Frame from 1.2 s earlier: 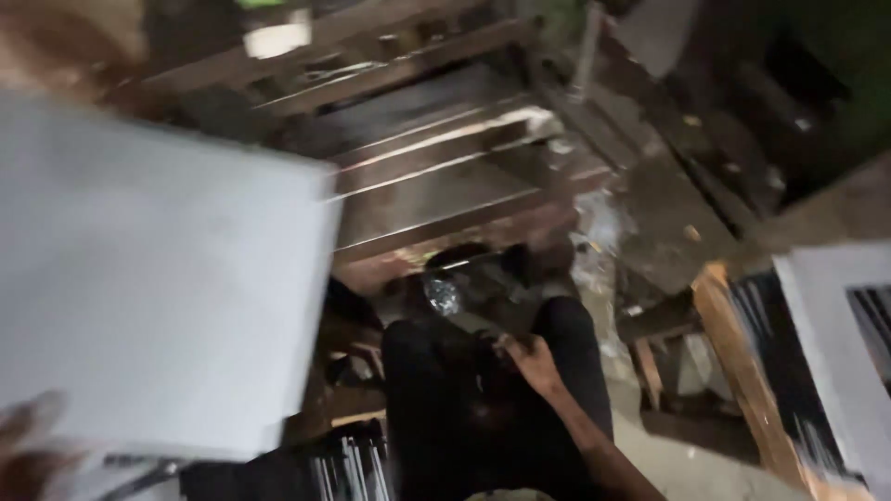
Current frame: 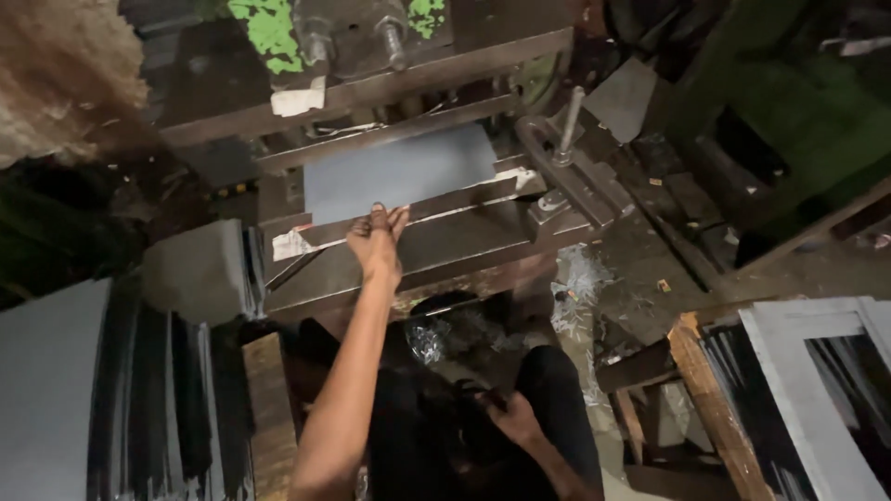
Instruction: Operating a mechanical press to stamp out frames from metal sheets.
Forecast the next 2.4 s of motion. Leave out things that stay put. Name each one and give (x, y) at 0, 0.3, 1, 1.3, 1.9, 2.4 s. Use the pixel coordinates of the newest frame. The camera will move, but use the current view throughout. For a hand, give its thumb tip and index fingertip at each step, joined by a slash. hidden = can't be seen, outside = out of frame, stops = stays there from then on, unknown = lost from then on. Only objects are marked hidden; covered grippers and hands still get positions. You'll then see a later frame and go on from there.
left hand: (378, 206)/(383, 214) (378, 209)/(381, 219) (385, 179)/(397, 189) (447, 287)/(453, 295) (467, 400)/(460, 395) (470, 401)/(468, 400)
right hand: (486, 403)/(481, 394) (477, 408)/(475, 399) (472, 414)/(474, 406) (477, 414)/(484, 407) (474, 427)/(480, 425) (479, 361)/(477, 369)

